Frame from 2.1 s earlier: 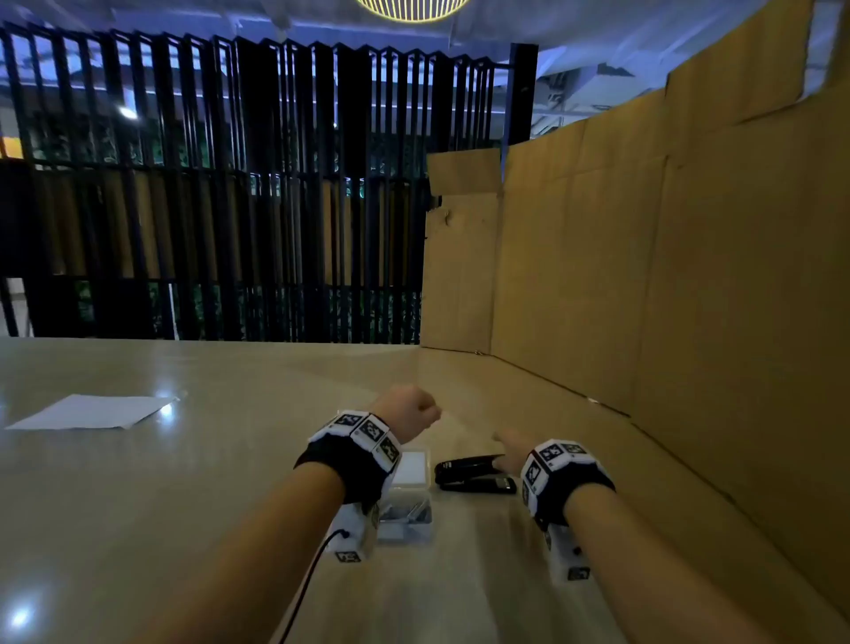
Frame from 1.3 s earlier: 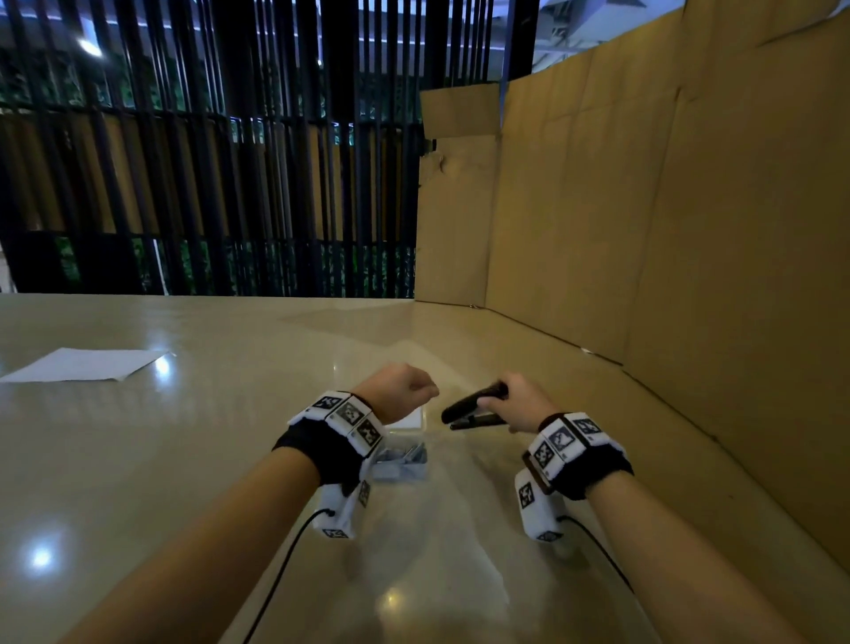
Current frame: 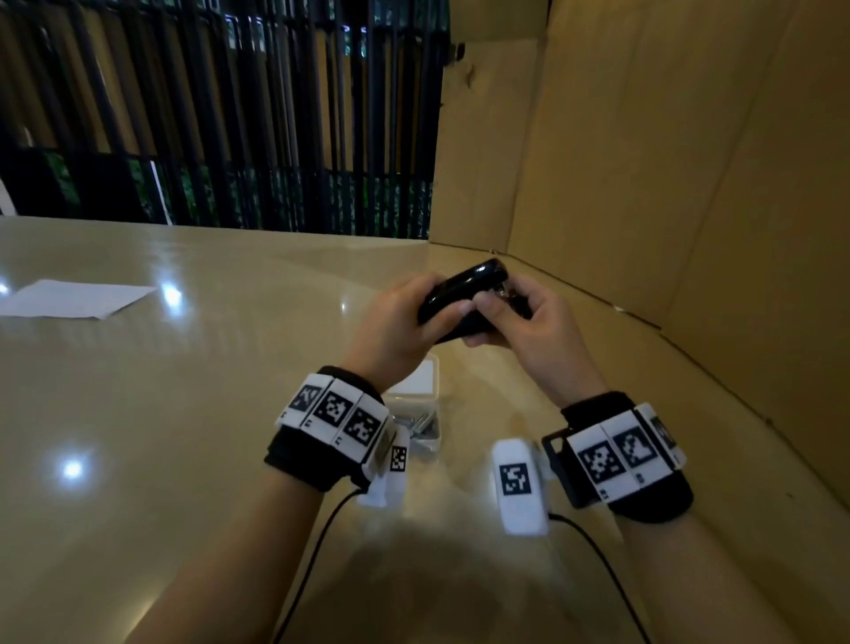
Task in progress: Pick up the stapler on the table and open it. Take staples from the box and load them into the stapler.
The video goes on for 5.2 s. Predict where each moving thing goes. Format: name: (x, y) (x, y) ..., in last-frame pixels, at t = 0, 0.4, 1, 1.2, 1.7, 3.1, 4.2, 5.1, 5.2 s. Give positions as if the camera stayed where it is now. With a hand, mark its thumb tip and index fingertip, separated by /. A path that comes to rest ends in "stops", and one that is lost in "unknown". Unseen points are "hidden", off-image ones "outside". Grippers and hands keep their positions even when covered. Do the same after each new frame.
black stapler: (473, 300) (392, 284) (374, 282) (364, 281) (397, 279) (294, 252) (302, 246) (350, 276) (361, 284)
left hand: (469, 301)/(454, 295) (337, 222)/(371, 229) (299, 254)/(358, 258) (276, 250)/(345, 253) (350, 250)/(421, 265) (279, 217)/(329, 251) (278, 208)/(334, 240) (333, 243)/(377, 268) (349, 253)/(394, 277)
right hand: (475, 292)/(469, 280) (453, 301)/(462, 299) (438, 311)/(444, 287) (436, 312)/(433, 289) (473, 299)/(470, 283) (388, 408)/(383, 407) (394, 399)/(398, 396) (458, 315)/(468, 312) (444, 318)/(451, 317)

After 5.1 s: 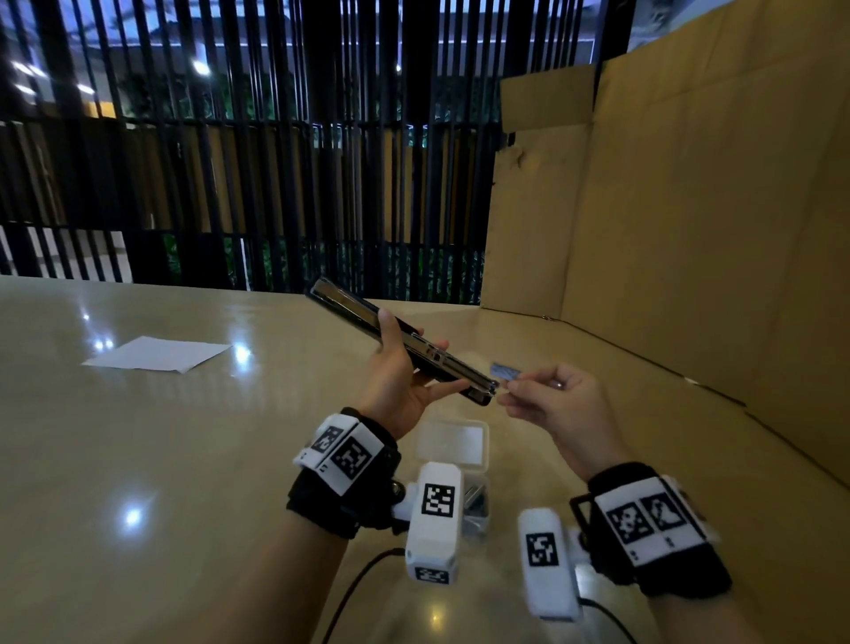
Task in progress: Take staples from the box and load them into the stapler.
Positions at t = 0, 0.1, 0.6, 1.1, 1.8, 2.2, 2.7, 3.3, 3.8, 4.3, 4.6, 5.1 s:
black stapler: (402, 340) (412, 348) (402, 369) (418, 352) (431, 342) (425, 342) (428, 346) (427, 348) (428, 348) (423, 346) (436, 359) (419, 347)
left hand: (388, 309)/(428, 333) (402, 319)/(445, 342) (387, 341)/(436, 357) (412, 329)/(454, 342) (413, 315)/(459, 332) (402, 319)/(453, 330) (401, 320)/(453, 331) (403, 322)/(453, 332) (403, 324)/(453, 334) (411, 324)/(453, 332) (430, 339)/(467, 351) (414, 329)/(451, 339)
right hand: (509, 382)/(519, 379) (494, 384)/(502, 384) (455, 407)/(452, 412) (456, 393)/(459, 402) (515, 362)/(509, 347) (511, 361)/(502, 344) (508, 368)/(500, 347) (503, 371)/(497, 353) (502, 375)/(496, 350) (494, 363)/(517, 383) (504, 376)/(519, 398) (481, 366)/(508, 402)

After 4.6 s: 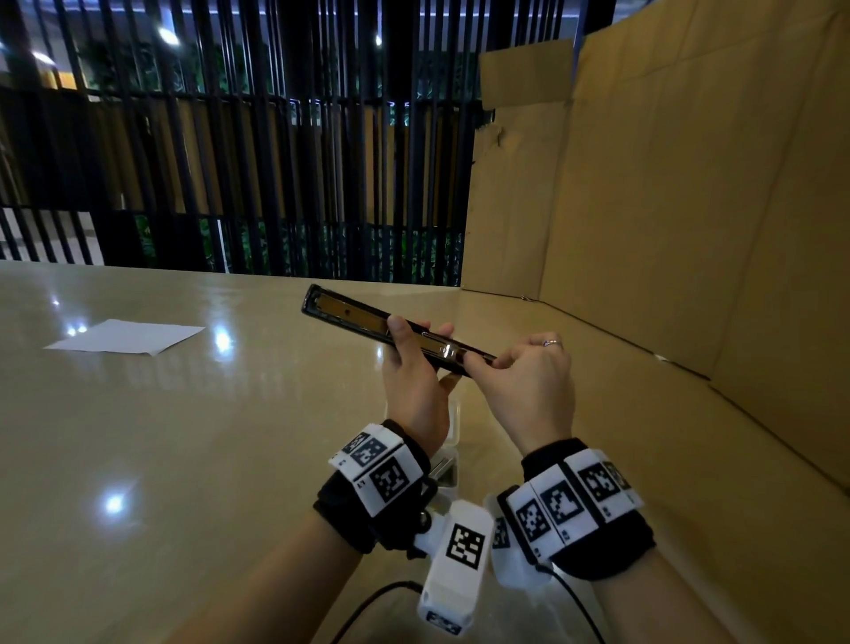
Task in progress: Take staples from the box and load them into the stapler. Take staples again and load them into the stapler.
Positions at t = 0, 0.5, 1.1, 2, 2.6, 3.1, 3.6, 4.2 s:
black stapler: (402, 333) (384, 322) (417, 375) (417, 368) (387, 318) (502, 388) (509, 411) (379, 286)
left hand: (396, 313)/(434, 326) (379, 303)/(416, 313) (403, 323)/(429, 355) (408, 313)/(431, 348) (379, 278)/(402, 311) (501, 393)/(499, 387) (512, 420)/(522, 398) (386, 264)/(407, 293)
right hand: (470, 350)/(486, 372) (446, 340)/(472, 374) (456, 412)/(427, 378) (450, 419)/(421, 387) (457, 347)/(460, 317) (443, 384)/(435, 378) (468, 377)/(460, 371) (493, 404)/(483, 390)

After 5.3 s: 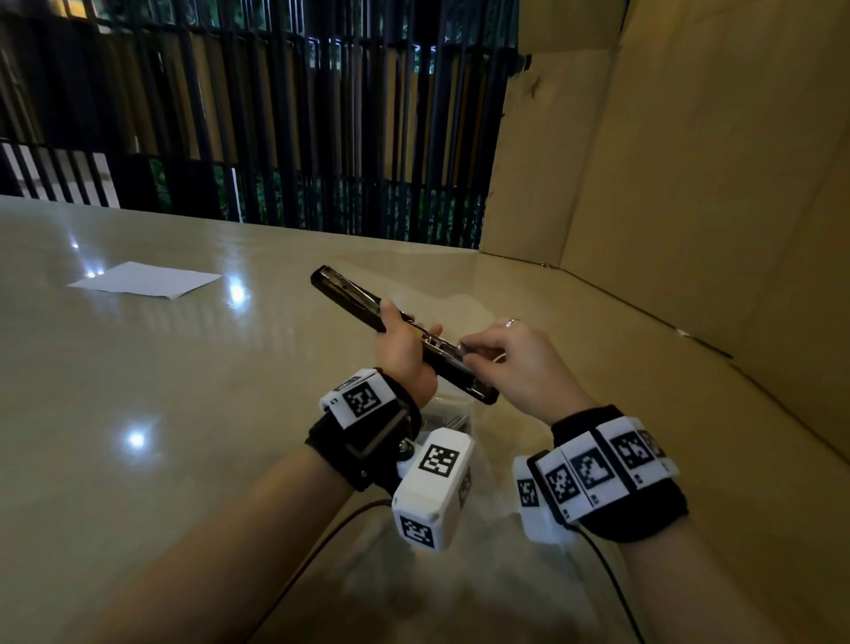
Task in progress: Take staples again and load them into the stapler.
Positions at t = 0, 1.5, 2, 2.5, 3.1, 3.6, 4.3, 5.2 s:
black stapler: (405, 335) (389, 317) (385, 309) (317, 265) (288, 258) (310, 265) (357, 296) (376, 287)
strip of silver staples: hidden hidden hidden hidden hidden (440, 356) hidden (440, 321)
left hand: (388, 298)/(419, 316) (378, 283)/(405, 305) (370, 272)/(401, 295) (306, 230)/(332, 254) (274, 221)/(308, 244) (292, 228)/(324, 251) (341, 256)/(369, 279) (368, 256)/(400, 279)
right hand: (469, 349)/(458, 343) (485, 325)/(450, 328) (484, 342)/(426, 335) (457, 353)/(437, 348) (396, 407)/(398, 409) (441, 360)/(446, 357) (497, 348)/(475, 361) (436, 326)/(428, 299)

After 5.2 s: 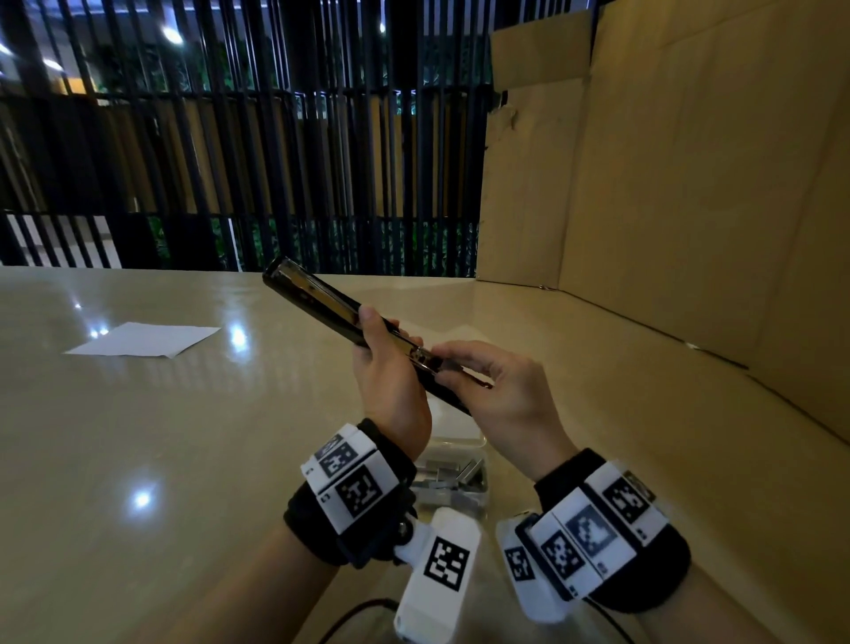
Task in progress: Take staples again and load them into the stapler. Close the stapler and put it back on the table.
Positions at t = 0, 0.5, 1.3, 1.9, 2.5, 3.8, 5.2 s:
black stapler: (376, 336) (376, 340) (393, 339) (444, 335) (473, 348) (527, 364) (544, 475)
left hand: (365, 305)/(400, 326) (365, 307)/(398, 329) (362, 298)/(384, 305) (397, 299)/(413, 307) (452, 331)/(436, 323) (533, 413)/(518, 332) (487, 449)/(533, 464)
right hand: (441, 371)/(431, 343) (436, 377)/(430, 346) (461, 377)/(447, 351) (477, 357)/(466, 336) (515, 317)/(497, 330) (511, 337)/(499, 348) (564, 487)/(523, 460)

